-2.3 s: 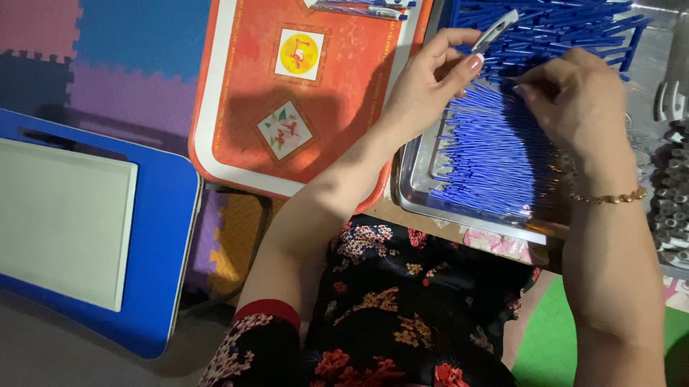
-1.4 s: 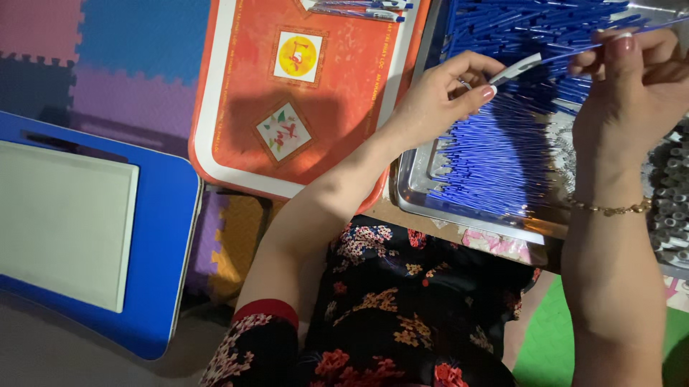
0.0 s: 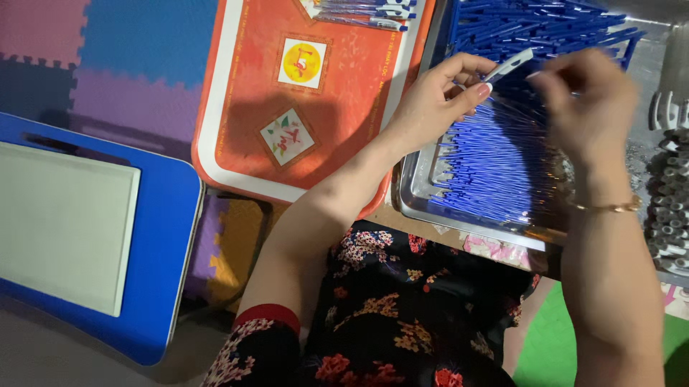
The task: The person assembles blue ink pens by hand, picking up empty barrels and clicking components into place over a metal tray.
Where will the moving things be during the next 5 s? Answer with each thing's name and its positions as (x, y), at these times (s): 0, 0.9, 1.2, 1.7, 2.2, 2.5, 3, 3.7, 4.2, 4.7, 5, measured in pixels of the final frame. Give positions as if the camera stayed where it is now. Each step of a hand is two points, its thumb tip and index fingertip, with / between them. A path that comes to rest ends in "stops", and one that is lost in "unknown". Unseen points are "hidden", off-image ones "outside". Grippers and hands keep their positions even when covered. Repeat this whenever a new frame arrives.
clear pen barrel with white clip: (487, 80) (502, 95) (503, 99) (500, 100) (511, 96) (511, 99) (512, 101) (506, 95) (373, 50) (372, 39) (370, 36)
blue pen plunger: hidden (573, 62) (567, 67) (566, 69) (562, 67) (562, 62) (560, 66) (555, 69) hidden hidden hidden
blue pen plunger: hidden hidden hidden hidden hidden hidden hidden hidden hidden (533, 115) (547, 100)
left hand: (487, 89)/(495, 72) (498, 106)/(509, 91) (501, 110)/(512, 95) (498, 111)/(510, 97) (499, 112)/(521, 86) (497, 115)/(514, 95) (498, 119)/(516, 98) (497, 102)/(506, 94) (376, 51)/(377, 51) (377, 37)/(379, 33) (394, 30)/(396, 13)
right hand: (536, 75)/(546, 70) (574, 66)/(604, 42) (584, 62)/(604, 48) (575, 67)/(591, 55) (576, 56)/(586, 59) (575, 61)/(571, 58) (567, 63)/(560, 60) (563, 70)/(565, 54) (588, 117)/(596, 109) (552, 124)/(559, 120) (565, 117)/(568, 115)

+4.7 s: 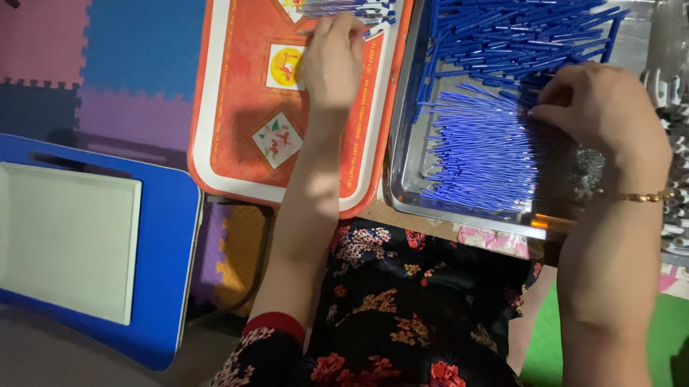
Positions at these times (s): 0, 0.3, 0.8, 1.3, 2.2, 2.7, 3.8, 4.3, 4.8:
clear pen barrel with white clip: hidden hidden hidden hidden (459, 43) (471, 50) (498, 87) stops
thin blue ink refill: hidden hidden hidden hidden hidden hidden (628, 26) (596, 66) (576, 91)
blue pen plunger: (519, 102) (529, 86) (686, 25) (672, 35) (642, 55) hidden hidden hidden hidden
left hand: (356, 37)/(358, 32) (371, 28)/(372, 11) (452, 70)/(460, 61) (467, 78)/(474, 61) (452, 64)/(456, 46) (459, 75)/(463, 60) (479, 109)/(487, 99) stops
right hand: (538, 110)/(545, 105) (549, 101)/(552, 99) outside/(685, 42) unknown

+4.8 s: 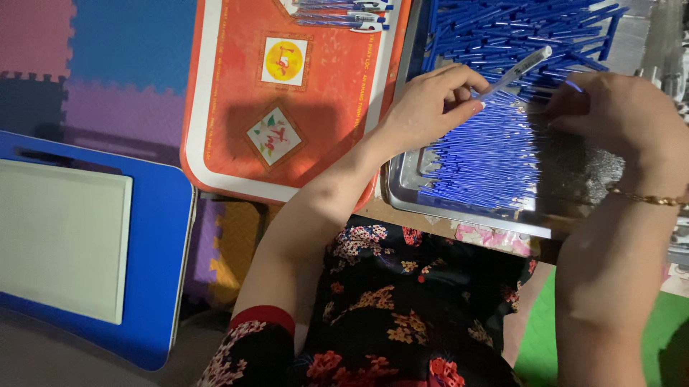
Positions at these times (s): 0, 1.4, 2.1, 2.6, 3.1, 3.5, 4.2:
clear pen barrel with white clip: (500, 84) (501, 88) (501, 79) (481, 67) (483, 68) (495, 64) (502, 80)
thin blue ink refill: (575, 87) (646, 82) (594, 85) (561, 95) (566, 92) (570, 90) (641, 72)
left hand: (480, 105)/(488, 94) (480, 109)/(486, 100) (497, 108)/(508, 102) (493, 103)/(488, 106) (491, 108)/(487, 109) (490, 107)/(494, 93) (479, 101)/(499, 66)
right hand: (557, 121)/(562, 110) (572, 105)/(591, 100) (529, 93)/(532, 93) (506, 107)/(508, 81) (535, 108)/(543, 89) (504, 84)/(514, 89) (578, 35)/(582, 44)

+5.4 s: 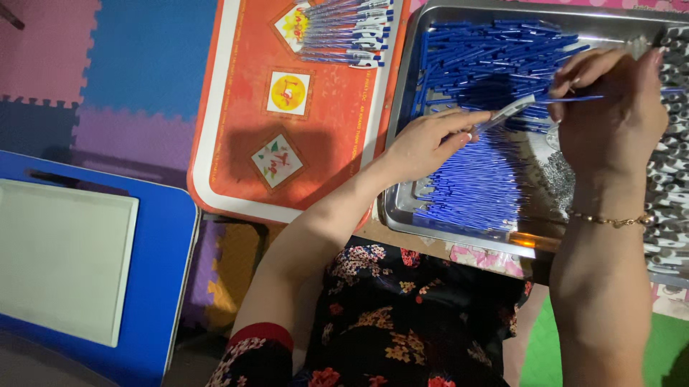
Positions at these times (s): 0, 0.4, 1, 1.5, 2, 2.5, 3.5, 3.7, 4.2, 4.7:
clear pen barrel with white clip: (491, 123) (491, 122) (490, 125) (494, 125) (489, 116) (488, 108) (488, 113) (488, 117) stops
thin blue ink refill: (605, 97) (614, 94) (613, 98) (619, 96) hidden hidden hidden hidden hidden hidden
blue pen plunger: hidden hidden hidden hidden (580, 87) (568, 81) (549, 73) (548, 77) (534, 83) (535, 86)
left hand: (467, 133)/(491, 111) (466, 132)/(491, 111) (467, 133)/(490, 112) (467, 133)/(494, 111) (465, 128)/(488, 102) (464, 125)/(484, 99) (465, 130)/(487, 104) (467, 134)/(487, 107) (469, 138)/(488, 112) (470, 141)/(489, 114)
right hand: (649, 52)/(580, 85) (667, 54)/(601, 88) (659, 55)/(597, 99) (606, 60)/(566, 98) (571, 102)/(571, 47) (578, 69)/(601, 45) (560, 72)/(563, 44) (556, 71)/(565, 61) (537, 79)/(539, 80) (537, 86)/(534, 84)

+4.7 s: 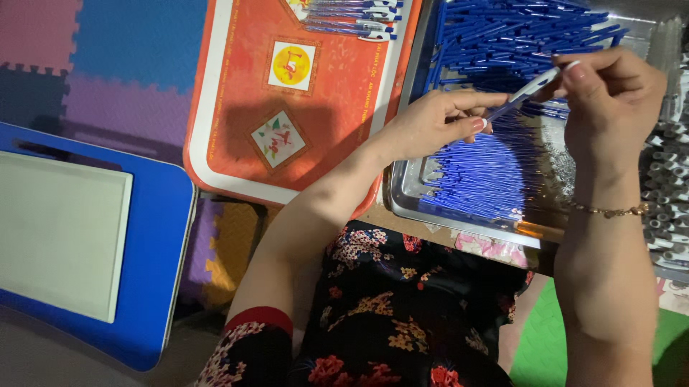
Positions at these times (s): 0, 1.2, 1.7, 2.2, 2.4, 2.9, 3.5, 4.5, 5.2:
clear pen barrel with white clip: (509, 104) (509, 112) (505, 107) (508, 104) (513, 106) (511, 110) (509, 116) (517, 108) (516, 118)
blue pen plunger: (563, 67) hidden hidden hidden (569, 65) hidden hidden (577, 65) (577, 73)
left hand: (486, 125)/(510, 96) (484, 128)/(507, 102) (484, 123)/(506, 96) (485, 125)/(506, 96) (489, 129)/(511, 100) (488, 131)/(512, 103) (485, 138)/(507, 107) (489, 136)/(513, 101) (490, 142)/(513, 109)
right hand: (565, 67)/(561, 64) (563, 76)/(571, 87) (556, 62)/(567, 76) (562, 60)/(562, 72) (573, 61)/(573, 68) (568, 68)/(577, 76) (565, 75)/(568, 76) (586, 64)/(573, 60) (577, 76)/(570, 72)

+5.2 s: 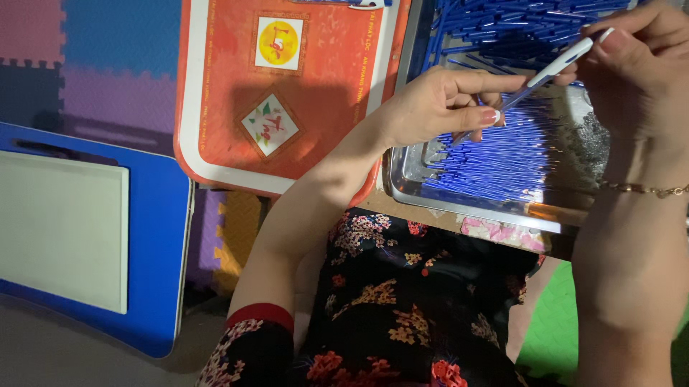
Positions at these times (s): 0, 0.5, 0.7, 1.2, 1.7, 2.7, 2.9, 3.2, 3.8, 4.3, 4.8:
clear pen barrel with white clip: (525, 91) (524, 100) (522, 90) (523, 92) (521, 86) (520, 94) (520, 93) (523, 89) (522, 91) (524, 88) (380, 6)
blue pen plunger: (599, 34) (597, 51) (596, 33) (596, 34) (595, 29) (593, 42) (594, 41) (597, 34) (596, 37) (597, 32) hidden
left hand: (495, 120)/(522, 82) (494, 128)/(522, 91) (491, 118)/(521, 80) (491, 121)/(520, 83) (489, 113)/(518, 76) (489, 121)/(516, 85) (490, 121)/(519, 86) (492, 119)/(522, 81) (492, 121)/(520, 81) (492, 117)/(521, 80) (393, 16)/outside
right hand: (598, 38)/(590, 34) (598, 50)/(587, 43) (596, 37)/(582, 29) (601, 34)/(594, 33) (602, 29)/(587, 31) (594, 41)/(584, 38) (597, 42)/(586, 40) (604, 31)/(601, 43) (601, 30)/(595, 36) (605, 28)/(593, 33) (628, 4)/(621, 9)

